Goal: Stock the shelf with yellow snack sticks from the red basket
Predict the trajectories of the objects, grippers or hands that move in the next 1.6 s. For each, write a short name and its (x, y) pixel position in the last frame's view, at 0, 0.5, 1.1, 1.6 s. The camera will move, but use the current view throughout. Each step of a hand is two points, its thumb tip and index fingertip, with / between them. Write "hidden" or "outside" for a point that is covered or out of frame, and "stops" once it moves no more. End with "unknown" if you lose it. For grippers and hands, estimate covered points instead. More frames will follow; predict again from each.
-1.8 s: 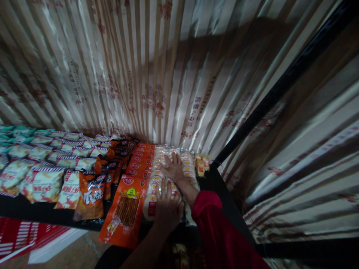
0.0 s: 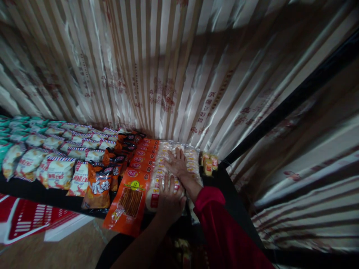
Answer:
row of white rice cracker packs: (176, 175) (177, 176) (177, 176) (175, 184)
left hand: (185, 198)/(182, 188) (186, 199)/(184, 183) (186, 194)/(184, 180) (160, 190)/(161, 177)
right hand: (164, 161)/(169, 151) (168, 158)/(171, 150) (173, 184)/(171, 174) (180, 202)/(178, 185)

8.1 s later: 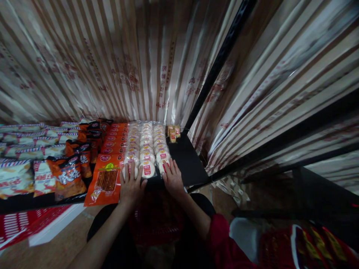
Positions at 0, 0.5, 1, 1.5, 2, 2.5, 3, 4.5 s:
left hand: (144, 179)/(142, 167) (155, 183)/(157, 170) (165, 182)/(170, 173) (158, 177)/(161, 167) (153, 173)/(153, 161) (147, 172)/(148, 163) (129, 179)/(123, 170) (135, 178)/(133, 167)
right hand: (164, 173)/(164, 163) (165, 163)/(166, 152) (163, 153)/(162, 145) (162, 152)/(162, 143) (160, 144)/(160, 137) (160, 164)/(160, 152) (159, 166)/(160, 156) (159, 166)/(160, 156)

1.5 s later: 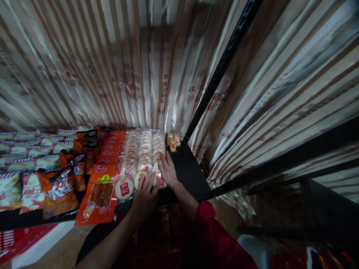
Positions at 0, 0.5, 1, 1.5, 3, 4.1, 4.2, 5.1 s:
row of white rice cracker packs: (159, 157) (158, 158) (157, 158) (159, 161) (159, 161) (160, 163) (160, 163) (164, 165)
left hand: (156, 191)/(159, 180) (151, 186)/(151, 173) (144, 186)/(146, 176) (124, 194)/(118, 184) (132, 192)/(129, 180) (140, 194)/(144, 181) stops
right hand: (161, 162)/(161, 153) (159, 153)/(159, 147) (158, 176)/(159, 163) (157, 179)/(158, 167) stops

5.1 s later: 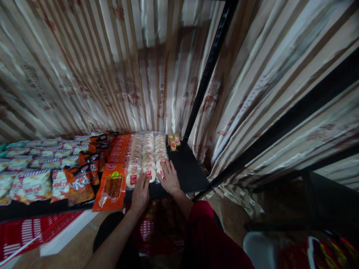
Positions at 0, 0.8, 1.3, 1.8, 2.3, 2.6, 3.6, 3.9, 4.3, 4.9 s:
row of white rice cracker packs: (161, 156) (154, 148) (150, 134) stops
left hand: (145, 187)/(150, 177) (149, 166)/(148, 157) (154, 162)/(153, 153) (154, 164)/(152, 155) (154, 165)/(153, 156) (153, 166)/(153, 156) stops
right hand: (159, 174)/(162, 163) (155, 152)/(155, 145) (142, 140)/(145, 134) (141, 144)/(144, 138) (143, 146)/(144, 141) unknown

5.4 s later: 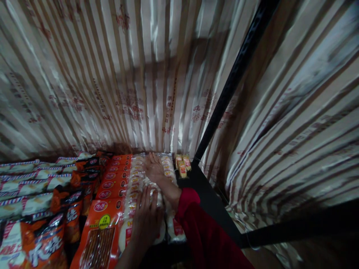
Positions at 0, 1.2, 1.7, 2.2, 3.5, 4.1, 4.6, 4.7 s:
row of white rice cracker packs: (171, 191) (171, 191) (171, 191) (171, 191) (174, 192) (174, 194) (174, 197) (174, 197)
left hand: (159, 207)/(158, 192) (143, 170)/(144, 165) (144, 159)/(143, 154) (144, 162)/(143, 157) (158, 163)/(157, 158) (158, 164)/(157, 157) (160, 178)/(159, 170) (162, 180)/(160, 170)
right hand: (143, 164)/(146, 157) (147, 168)/(148, 160) (147, 167)/(148, 159) (147, 167)/(148, 159) (159, 163)/(159, 157) (161, 162)/(161, 155) (162, 171)/(162, 163) (165, 171)/(164, 163)

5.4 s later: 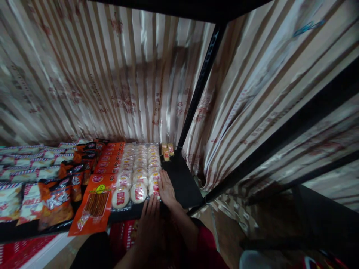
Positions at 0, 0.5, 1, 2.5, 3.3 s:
left hand: (160, 219)/(161, 203) (149, 222)/(149, 205) (138, 218)/(137, 203) (136, 225)/(136, 209) (155, 216)/(157, 202)
right hand: (160, 180)/(161, 172) (158, 200)/(158, 187) (148, 210)/(143, 196) (142, 222)/(139, 205) (164, 195)/(162, 183)

